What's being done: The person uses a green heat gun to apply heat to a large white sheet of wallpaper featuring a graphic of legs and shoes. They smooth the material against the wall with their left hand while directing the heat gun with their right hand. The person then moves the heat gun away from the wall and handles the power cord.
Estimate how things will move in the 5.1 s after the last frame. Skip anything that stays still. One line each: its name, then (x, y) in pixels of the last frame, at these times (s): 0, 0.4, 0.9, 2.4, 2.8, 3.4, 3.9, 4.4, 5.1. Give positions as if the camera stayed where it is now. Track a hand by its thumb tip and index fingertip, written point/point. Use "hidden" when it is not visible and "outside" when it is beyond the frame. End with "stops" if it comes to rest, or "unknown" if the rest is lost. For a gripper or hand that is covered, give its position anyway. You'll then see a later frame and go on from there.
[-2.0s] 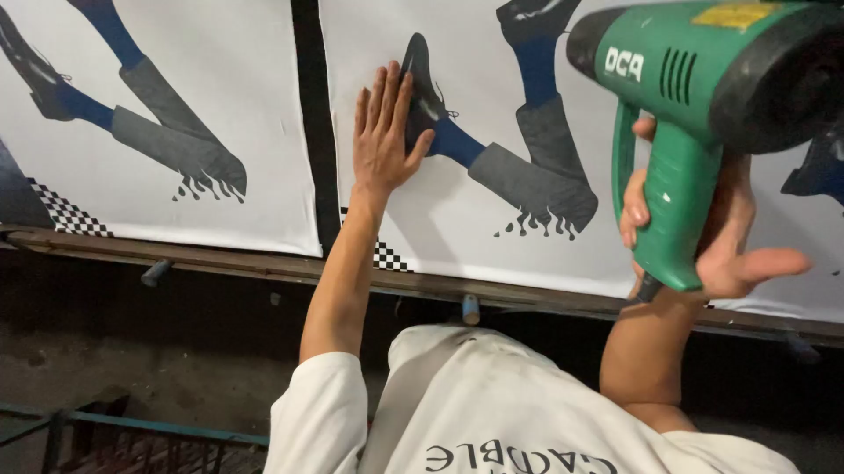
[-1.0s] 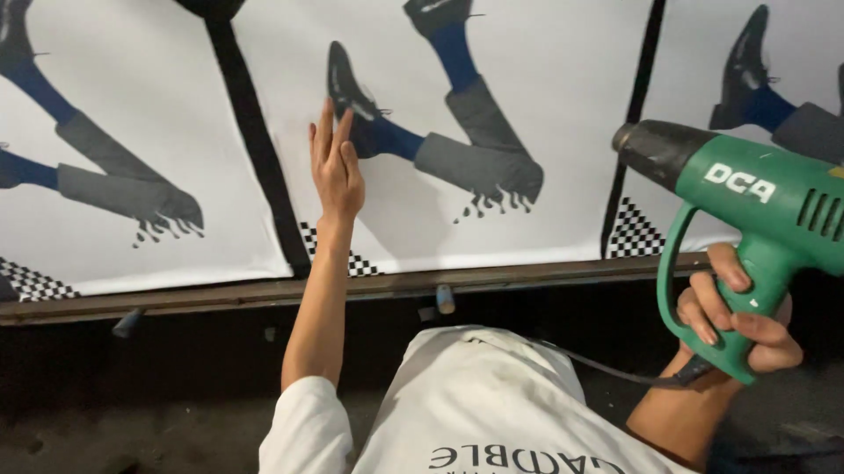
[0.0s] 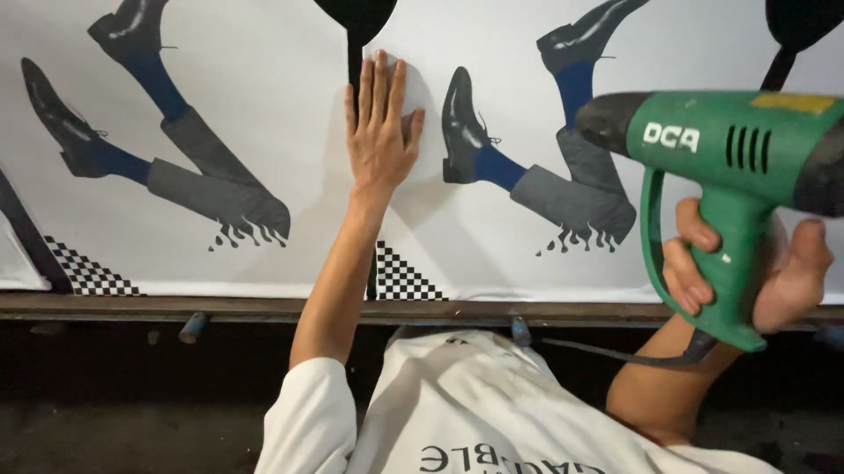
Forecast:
green DCA heat gun: (723, 178) (741, 89) (734, 80) (760, 80) (770, 107) (749, 130) (722, 104) (769, 51) (751, 119)
left hand: (419, 106)/(400, 63) (412, 100)/(396, 54) (411, 90)/(396, 47) (414, 78)/(395, 37) (424, 71)/(407, 28) (430, 68)/(416, 24) (423, 71)/(412, 27) stops
right hand: (814, 229)/(713, 200) (797, 145)/(711, 121) (794, 138)/(712, 105) (826, 134)/(738, 130) outside/(748, 156) (825, 179)/(728, 172) (791, 154)/(700, 125) (825, 148)/(765, 83) (826, 175)/(727, 138)

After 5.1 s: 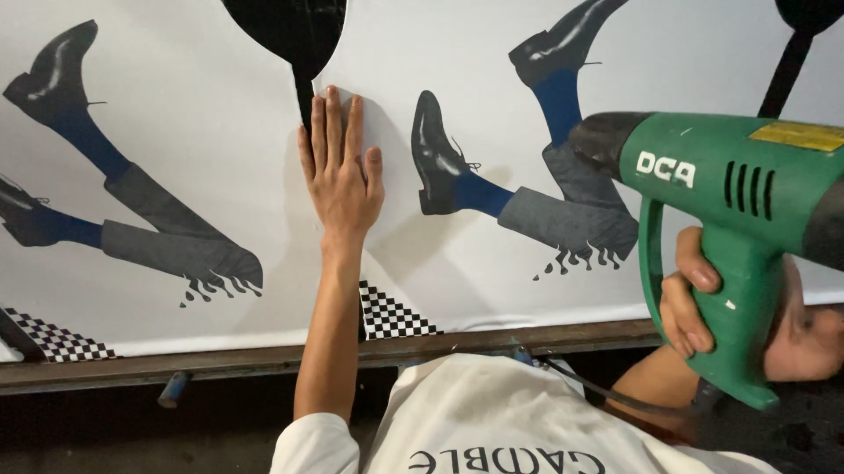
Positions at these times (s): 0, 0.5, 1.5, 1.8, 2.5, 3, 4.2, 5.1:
green DCA heat gun: (729, 224) (739, 190) (666, 265) (661, 277) (637, 276) (609, 254) (620, 300) (623, 256)
left hand: (373, 146)/(355, 99) (376, 146)/(354, 100) (379, 144)/(361, 96) (377, 147)/(358, 97) (386, 152)/(361, 95) (384, 154)/(360, 94) (381, 167)/(346, 97) (384, 167)/(347, 101)
right hand: (823, 315)/(704, 232) (840, 285)/(737, 201) (757, 334)/(645, 269) (752, 345)/(646, 272) (715, 345)/(617, 264) (694, 326)/(582, 263) (709, 377)/(612, 283) (703, 351)/(598, 289)

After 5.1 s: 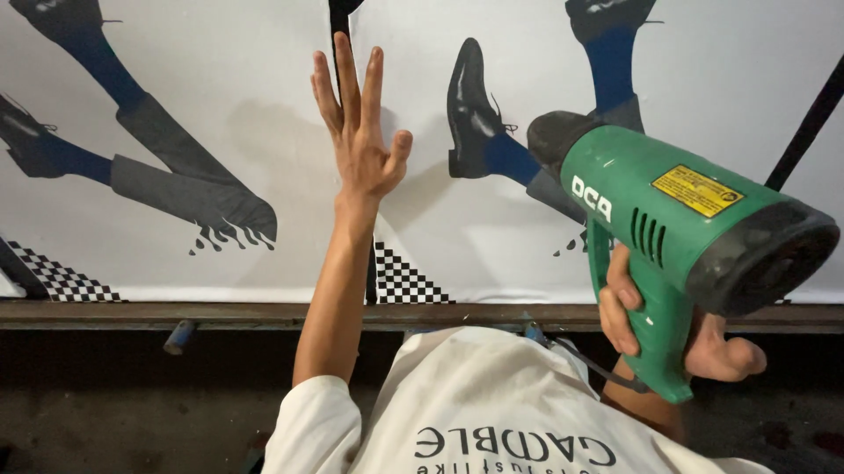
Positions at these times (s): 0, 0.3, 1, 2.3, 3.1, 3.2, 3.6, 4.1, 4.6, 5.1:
green DCA heat gun: (661, 245) (680, 260) (669, 292) (672, 264) (651, 295) (643, 300) (620, 280) (679, 277) (644, 310) (628, 281)
left hand: (408, 132)/(375, 56) (423, 125)/(387, 57) (423, 108)/(410, 51) (417, 117)/(401, 57) (413, 109)/(401, 50) (413, 110)/(402, 50) (403, 127)/(386, 57) (420, 122)/(408, 53) (415, 116)/(404, 54) (394, 126)/(378, 56)
right hand: (742, 351)/(627, 278) (767, 360)/(645, 250) (760, 388)/(654, 279) (743, 378)/(640, 269) (737, 392)/(620, 324) (733, 394)/(611, 317) (707, 378)/(590, 278) (770, 406)/(645, 308) (745, 420)/(616, 348) (733, 386)/(611, 318)

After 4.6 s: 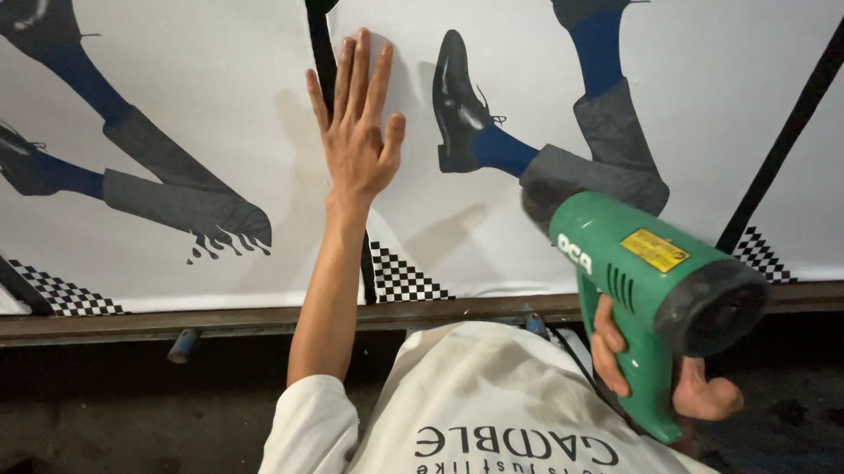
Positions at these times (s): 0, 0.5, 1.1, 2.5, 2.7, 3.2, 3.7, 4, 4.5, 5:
green DCA heat gun: (634, 292) (615, 265) (667, 267) (709, 297) (709, 309) (737, 307) (732, 277) (730, 252) (714, 253) (707, 220)
left hand: (401, 111)/(387, 49) (380, 122)/(360, 54) (402, 101)/(374, 46) (405, 113)/(393, 69) (366, 104)/(343, 60) (452, 136)/(440, 98) (480, 133)/(472, 95) (478, 150)/(465, 111) (452, 149)/(435, 109) (437, 143)/(415, 103)
right hand: (733, 397)/(610, 331) (719, 363)/(601, 302) (744, 387)/(632, 314) (818, 425)/(670, 328) (834, 438)/(678, 358) outside/(703, 294) (799, 361)/(703, 288) (803, 338)/(703, 257) (805, 322)/(679, 280) (794, 287)/(671, 225)

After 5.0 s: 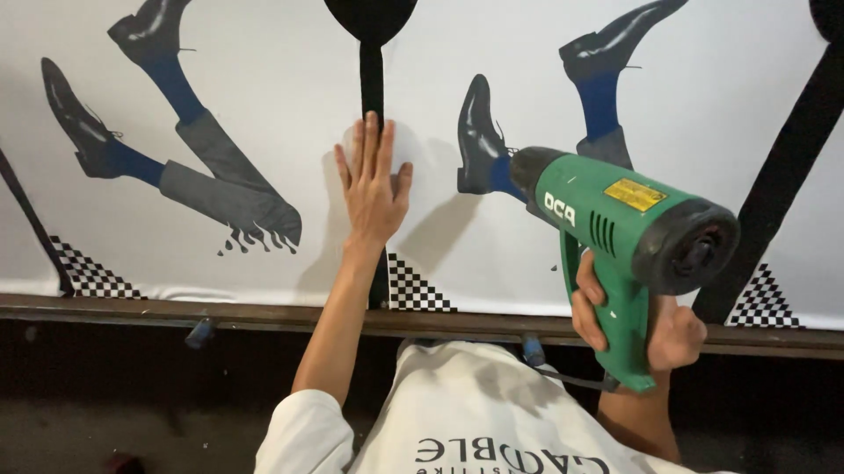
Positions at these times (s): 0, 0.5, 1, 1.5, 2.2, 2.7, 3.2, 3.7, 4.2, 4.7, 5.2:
green DCA heat gun: (617, 245) (613, 261) (610, 246) (625, 237) (634, 261) (631, 271) (638, 240) (604, 255) (616, 270) (641, 277) (636, 238)
right hand: (681, 310)/(593, 248) (691, 315)/(601, 267) (683, 302)/(593, 249) (697, 303)/(609, 230) (699, 330)/(617, 267) (697, 339)/(619, 271) (693, 313)/(615, 239) (670, 318)/(582, 246) (688, 337)/(583, 282) (700, 353)/(610, 301) (698, 314)/(621, 229)

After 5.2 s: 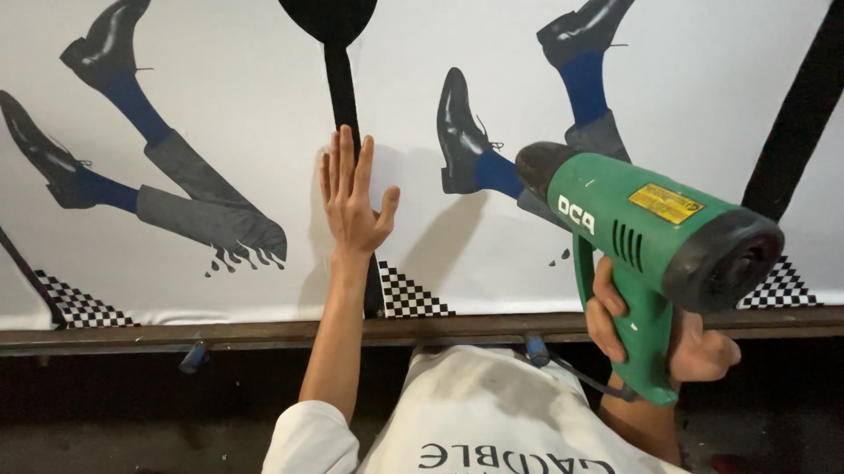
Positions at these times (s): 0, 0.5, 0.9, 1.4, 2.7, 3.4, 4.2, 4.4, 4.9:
green DCA heat gun: (640, 257) (610, 276) (634, 298) (664, 255) (626, 238) (652, 274) (653, 253) (651, 221) (641, 159)
left hand: (393, 184)/(368, 139) (383, 173)/(360, 131) (375, 169)/(343, 131) (394, 153)/(371, 106) (384, 156)/(367, 111) (383, 156)/(367, 110) (357, 159)/(337, 109) (355, 168)/(336, 124) (337, 145)/(317, 95)
right hand: (710, 335)/(622, 246) (684, 357)/(576, 285) (707, 376)/(602, 316) (783, 345)/(640, 214) (716, 323)/(612, 209) (747, 373)/(640, 266) (744, 338)/(639, 232) (750, 311)/(638, 202) (775, 260)/(637, 129)

